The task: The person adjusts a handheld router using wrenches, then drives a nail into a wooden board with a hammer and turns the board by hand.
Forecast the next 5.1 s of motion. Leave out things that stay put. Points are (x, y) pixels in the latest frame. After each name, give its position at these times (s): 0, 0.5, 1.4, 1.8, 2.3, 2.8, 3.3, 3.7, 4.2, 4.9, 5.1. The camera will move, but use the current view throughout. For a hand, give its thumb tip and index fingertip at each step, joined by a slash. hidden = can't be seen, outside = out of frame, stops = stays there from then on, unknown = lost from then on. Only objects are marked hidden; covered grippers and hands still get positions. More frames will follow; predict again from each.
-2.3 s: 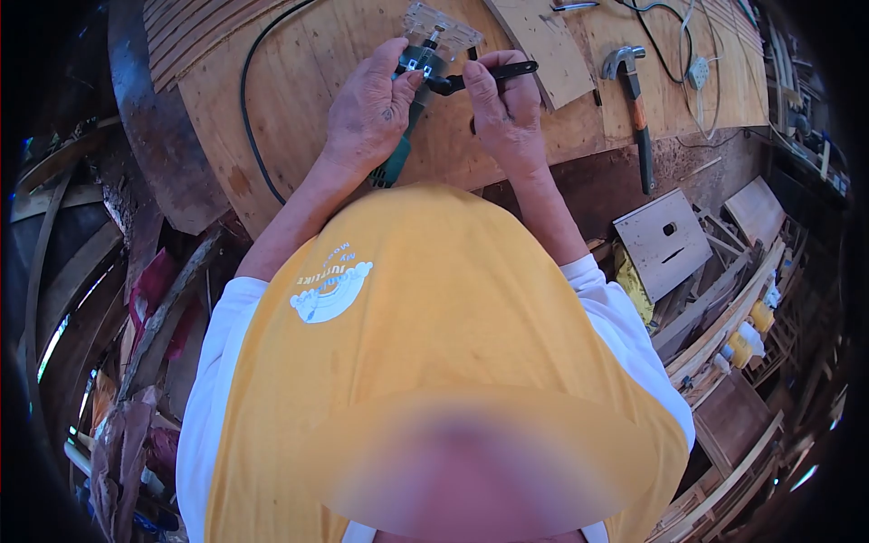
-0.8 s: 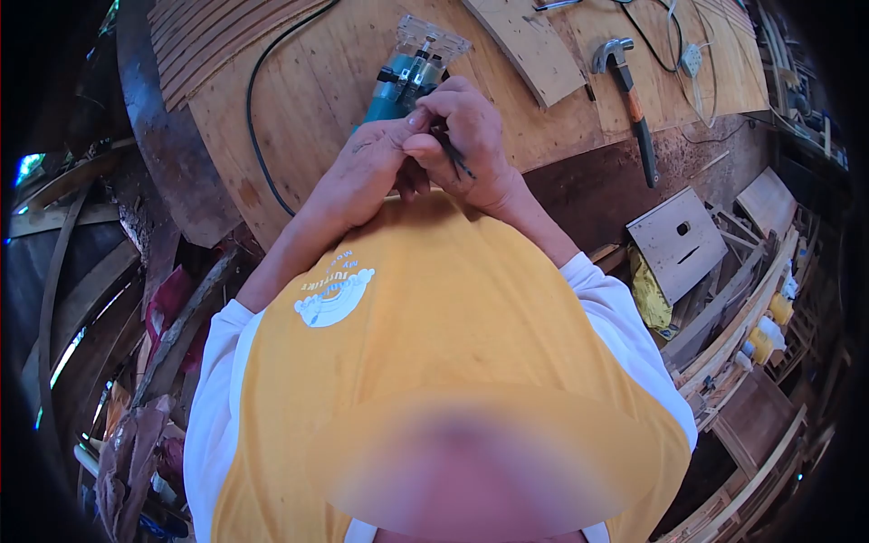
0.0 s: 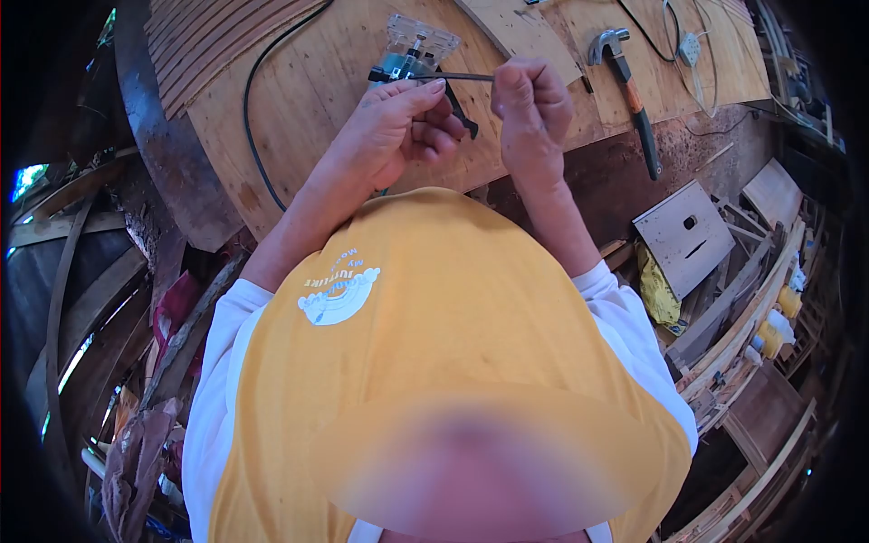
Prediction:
teal handheld router with clear base: (401, 73) (401, 73) (401, 73) (398, 103) (379, 113) (376, 119) (372, 88) (376, 80) (387, 78) (405, 84) (403, 81)
flat black open-end wrench: (462, 76) (460, 50) (446, 55) (447, 53) (451, 73) (421, 126) (426, 85) (402, 74) (415, 80) (433, 71) (434, 71)
left hand: (439, 85)/(444, 111) (450, 64)/(461, 36) (437, 38)/(447, 26) (402, 49)/(412, 38) (342, 60)/(351, 49) (387, 122)/(337, 94) (373, 92)/(373, 82) (387, 95)/(378, 71) (393, 93)/(385, 60) (407, 74)/(395, 58) (411, 79)/(387, 55)
right hand: (500, 71)/(502, 80) (481, 11)/(491, 34) (460, 4)/(475, 19) (451, 4)/(458, 21) (486, 68)/(482, 83) (432, 133)/(419, 121) (453, 100)/(439, 91) (421, 78)/(416, 89) (424, 73)/(424, 91) (439, 75)/(429, 93) (442, 78)/(431, 94)

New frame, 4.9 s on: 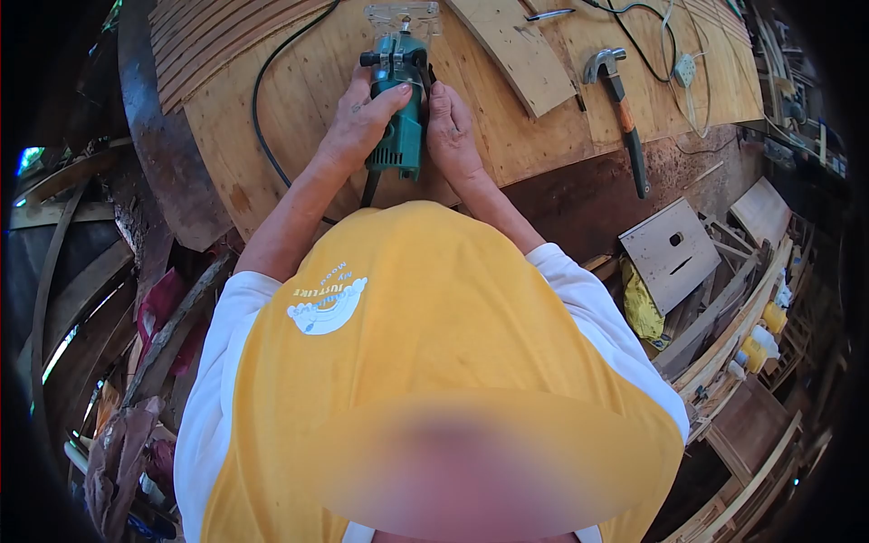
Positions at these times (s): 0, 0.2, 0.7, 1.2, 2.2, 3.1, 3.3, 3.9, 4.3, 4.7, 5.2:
flat black open-end wrench: (430, 84) (431, 83) (451, 88) (462, 70) (460, 55) (460, 56) (464, 48) (485, 44) (446, 104) (438, 92) (438, 90)
left hand: (405, 86)/(394, 68) (409, 91)/(386, 65) (425, 95)/(374, 54) (425, 99)/(374, 53) (426, 100)/(390, 56) (429, 106)/(381, 59) (430, 106)/(380, 61) (426, 101)/(395, 68) (403, 92)/(397, 78) (410, 89)/(399, 79) (415, 86)/(397, 75)
right hand: (436, 88)/(425, 105) (438, 91)/(427, 106) (437, 101)/(452, 85) (430, 49)/(446, 57) (476, 42)/(490, 47) outside/(487, 13) outside/(478, 3) (501, 15)/(502, 25) (456, 116)/(448, 118) (448, 108)/(442, 114) (448, 101)/(437, 110)

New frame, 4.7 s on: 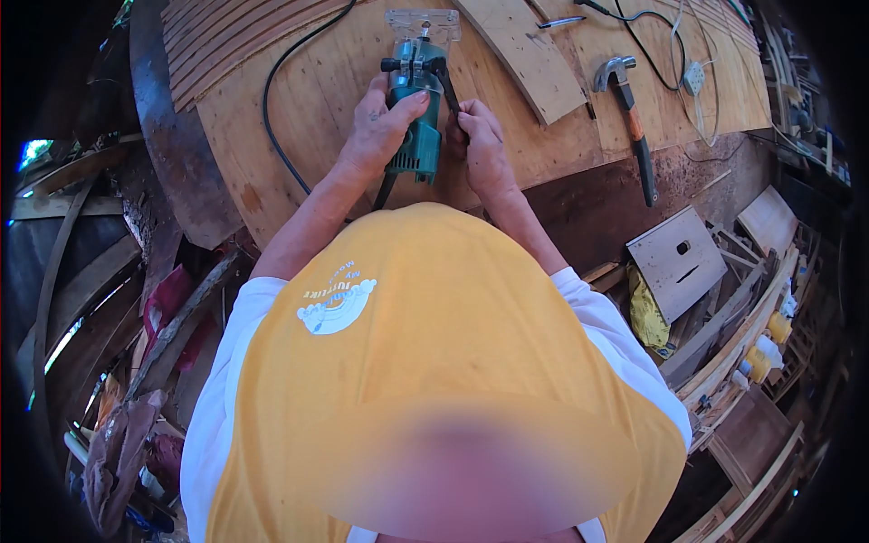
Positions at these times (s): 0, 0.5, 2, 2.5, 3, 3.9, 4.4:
teal handheld router with clear base: (417, 99) (422, 96) (429, 88) (423, 89) (425, 87) (433, 86) (437, 88)
flat black open-end wrench: (451, 98) (451, 96) (460, 79) (473, 84) (471, 107) (471, 80) (472, 79)
left hand: (423, 94)/(412, 85) (428, 92)/(410, 80) (445, 89)/(403, 62) (441, 91)/(400, 58) (429, 51)/(443, 72) (442, 47)/(447, 73) (445, 52)/(446, 73)
right hand: (460, 115)/(454, 120) (460, 107)/(449, 116) (466, 85)/(465, 76) (486, 84)/(473, 78) (470, 126)/(485, 94) (468, 104)/(477, 71) (467, 107)/(482, 71)

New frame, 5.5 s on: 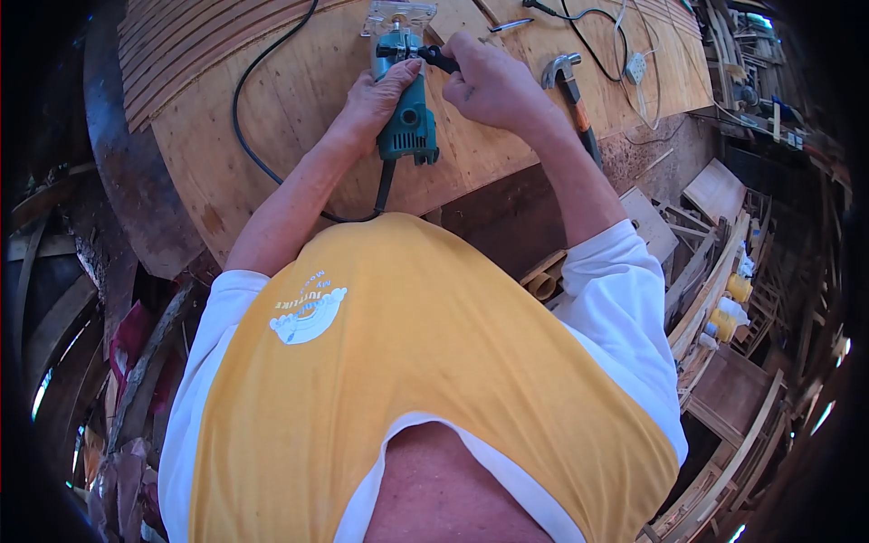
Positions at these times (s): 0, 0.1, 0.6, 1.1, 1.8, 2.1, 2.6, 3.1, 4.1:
teal handheld router with clear base: (405, 90) (406, 90) (405, 89) (401, 87) (402, 85) (400, 87) (396, 86) (377, 88) (388, 80)
flat black open-end wrench: (447, 62) (452, 60) (446, 51) (449, 28) (442, 28) (451, 39) (435, 103) (420, 99) (411, 61)
left hand: (416, 62)/(403, 78) (417, 63)/(404, 75) (418, 62)/(402, 78) (413, 63)/(398, 80) (417, 62)/(400, 77) (414, 68)/(395, 81) (395, 60)/(402, 73) (359, 53)/(394, 73) (386, 62)/(394, 67)
right hand: (454, 76)/(453, 50) (457, 71)/(452, 50) (447, 38)/(466, 37) outside outside outside (442, 89)/(454, 90) (432, 101)/(436, 112) (419, 66)/(421, 87)

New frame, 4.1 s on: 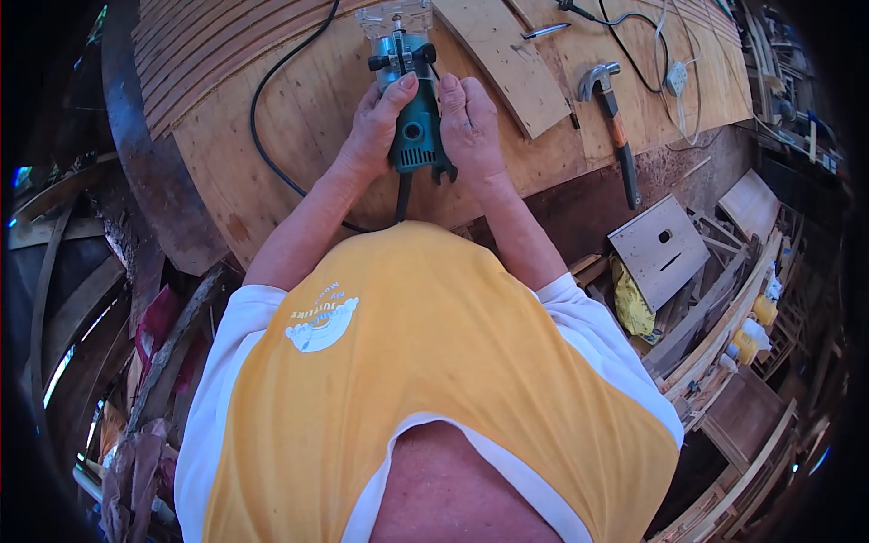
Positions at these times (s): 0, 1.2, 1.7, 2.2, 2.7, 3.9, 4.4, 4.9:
teal handheld router with clear base: (411, 95) (417, 90) (417, 89) (414, 90) (392, 113) (362, 132) stops
flat black open-end wrench: (436, 75) (442, 82) (441, 64) (446, 73) (475, 93) hidden hidden hidden
left hand: (408, 78)/(418, 80) (419, 70)/(421, 76) (428, 75)/(420, 75) (425, 69)/(419, 69) (411, 123)/(399, 107) (360, 163)/(344, 104) stops
right hand: (443, 81)/(447, 102) (449, 68)/(445, 83) (442, 65)/(444, 81) (448, 84)/(452, 77) (491, 104)/(500, 98) (415, 119)/(430, 93) (409, 129)/(417, 105) (409, 128)/(427, 99)

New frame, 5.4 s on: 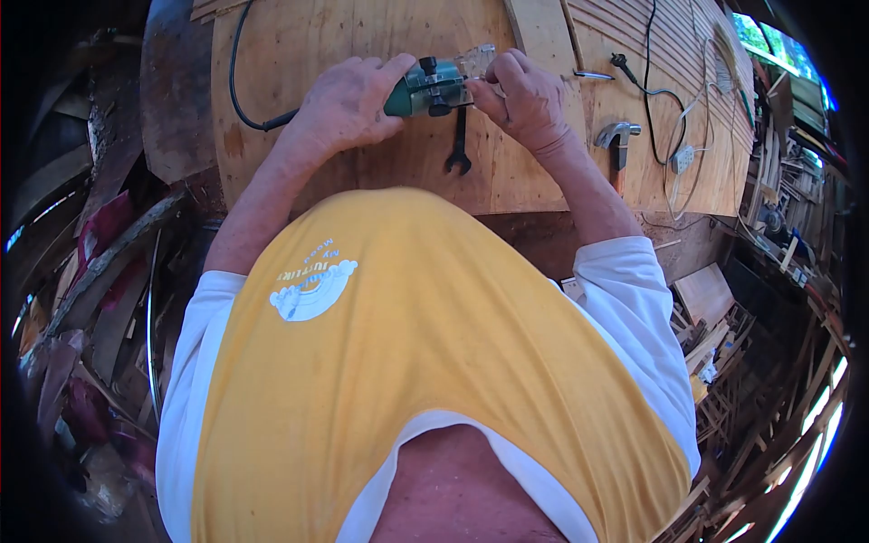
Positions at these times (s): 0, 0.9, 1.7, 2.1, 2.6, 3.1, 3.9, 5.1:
teal handheld router with clear base: (409, 92) (433, 95) (440, 99) (442, 97) (447, 104) (452, 105) (453, 102) (457, 108)
flat black open-end wrench: hidden (469, 109) (480, 110) (474, 104) (476, 97) (481, 90) (484, 88) (490, 89)
left hand: (391, 119)/(407, 60) (434, 64)/(405, 21) (471, 22)/(473, 5) (470, 23)/(472, 5) (482, 46)/(477, 3) (488, 39)/(480, 0) (480, 41)/(476, 1) (488, 44)/(493, 6)
right hand: (463, 90)/(498, 81) (466, 129)/(471, 117) (466, 132)/(495, 111) (465, 124)/(485, 106) (475, 113)/(480, 103) (477, 101)/(483, 101) (481, 98)/(477, 108) (485, 96)/(488, 110)

